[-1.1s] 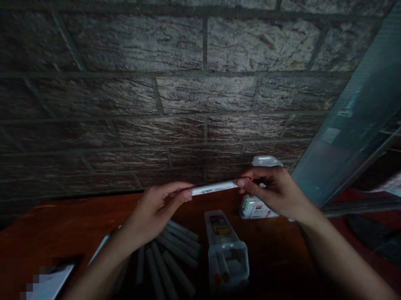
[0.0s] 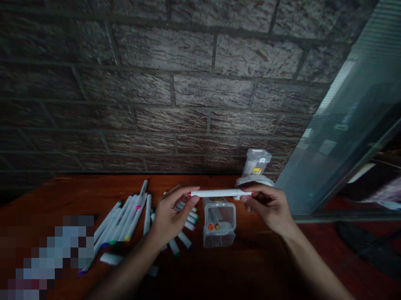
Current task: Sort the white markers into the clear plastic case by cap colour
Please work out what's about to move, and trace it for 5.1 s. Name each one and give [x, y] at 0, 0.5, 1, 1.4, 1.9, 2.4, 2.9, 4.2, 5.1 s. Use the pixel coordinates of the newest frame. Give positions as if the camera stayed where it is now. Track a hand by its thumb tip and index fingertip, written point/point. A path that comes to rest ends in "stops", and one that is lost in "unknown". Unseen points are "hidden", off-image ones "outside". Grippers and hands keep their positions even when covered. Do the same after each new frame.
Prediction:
white marker with pink-red ends: [221, 193] [226, 198] [225, 199] [226, 199] [226, 199] [226, 200] [224, 209] [228, 226] [220, 217]
left hand: [196, 197]/[200, 190] [199, 205]/[204, 198] [197, 203]/[203, 196] [197, 204]/[203, 197] [197, 204]/[203, 197] [197, 203]/[202, 196] [195, 203]/[201, 195] [201, 203]/[206, 201] [201, 205]/[209, 203]
right hand: [242, 198]/[242, 192] [246, 201]/[246, 194] [245, 204]/[245, 196] [245, 206]/[246, 197] [245, 206]/[247, 197] [246, 208]/[246, 199] [250, 220]/[247, 218] [238, 240]/[233, 234] [227, 233]/[219, 227]

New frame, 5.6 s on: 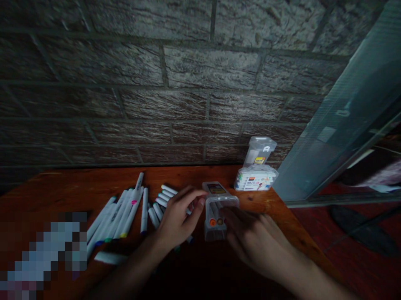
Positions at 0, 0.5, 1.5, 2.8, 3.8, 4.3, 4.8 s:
left hand: [202, 200]/[209, 198] [202, 199]/[209, 197] [202, 200]/[210, 198] [203, 200]/[210, 197] [195, 194]/[201, 195] stops
right hand: [234, 229]/[223, 223] [235, 230]/[221, 213] [231, 229]/[222, 220] [234, 230]/[221, 214] [246, 209]/[241, 210] [234, 232]/[222, 219] [231, 231]/[221, 221]

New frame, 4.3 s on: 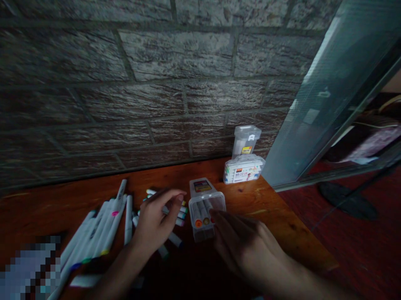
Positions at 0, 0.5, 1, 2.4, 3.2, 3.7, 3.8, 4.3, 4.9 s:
white marker with yellow ends: [156, 197] [156, 197] [156, 197] [156, 197] [169, 202] [156, 186] [157, 186] [196, 189] [185, 181]
left hand: [181, 196]/[186, 196] [180, 196]/[186, 196] [180, 196]/[186, 196] [164, 193]/[173, 189] [173, 200]/[177, 202] [164, 182]/[167, 174] [165, 184]/[169, 173] [197, 193]/[202, 181] [172, 184]/[178, 179]
right hand: [221, 231]/[209, 218] [219, 230]/[208, 220] [218, 228]/[209, 221] [221, 162]/[216, 168] [219, 174]/[214, 178] [225, 169]/[219, 169] [227, 169]/[221, 167] [220, 181]/[216, 175] [214, 176]/[213, 171]

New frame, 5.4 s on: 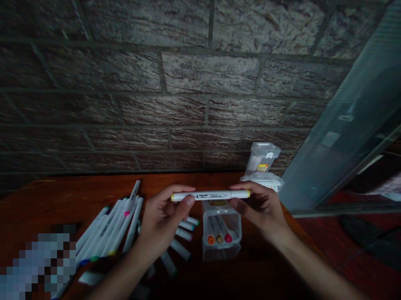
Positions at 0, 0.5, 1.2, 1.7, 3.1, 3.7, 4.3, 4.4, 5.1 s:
right hand: [228, 204]/[229, 190] [230, 201]/[231, 190] [231, 199]/[231, 192] [231, 196]/[231, 195] [233, 196]/[231, 188] [231, 197]/[230, 195] [233, 194]/[231, 188] stops

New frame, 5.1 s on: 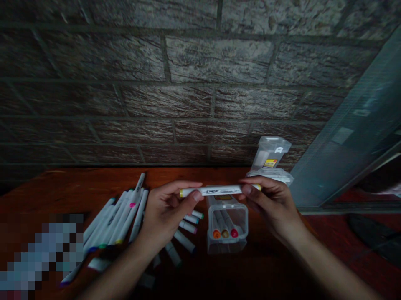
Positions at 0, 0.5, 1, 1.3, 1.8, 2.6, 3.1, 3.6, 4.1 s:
white marker with yellow ends: [220, 190] [219, 189] [218, 185] [218, 184] [217, 182] [218, 182] [219, 186] [220, 191] [220, 189]
left hand: [201, 193]/[201, 187] [196, 190]/[199, 183] [188, 184]/[196, 177] [185, 183]/[194, 174] [180, 180]/[191, 172] [177, 180]/[191, 172] [194, 187]/[197, 179] [203, 194]/[199, 188] [201, 191]/[200, 185]
right hand: [242, 187]/[241, 182] [243, 186]/[241, 181] [247, 180]/[240, 179] [250, 178]/[240, 177] [255, 177]/[241, 174] [257, 178]/[243, 173] [246, 187]/[242, 180] [237, 193]/[244, 188] [239, 192]/[241, 185]

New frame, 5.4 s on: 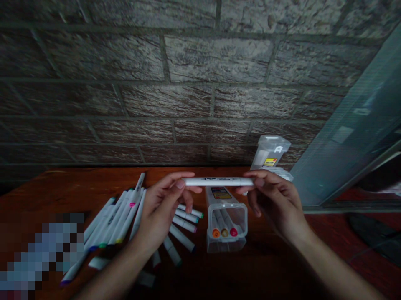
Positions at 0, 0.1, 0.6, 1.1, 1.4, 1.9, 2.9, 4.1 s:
white marker with yellow ends: [219, 182] [219, 181] [219, 180] [218, 180] [218, 180] [219, 181] [221, 191] [219, 188]
left hand: [185, 181]/[193, 174] [184, 180]/[193, 173] [180, 179]/[192, 171] [179, 178]/[193, 171] [178, 178]/[192, 172] [180, 177]/[191, 171] [202, 191]/[197, 187] [200, 191]/[197, 183]
right hand: [255, 177]/[244, 175] [255, 177]/[244, 174] [258, 176]/[245, 171] [257, 174]/[244, 170] [259, 174]/[244, 171] [259, 174]/[245, 176] [237, 192]/[246, 188] [237, 196]/[240, 185]

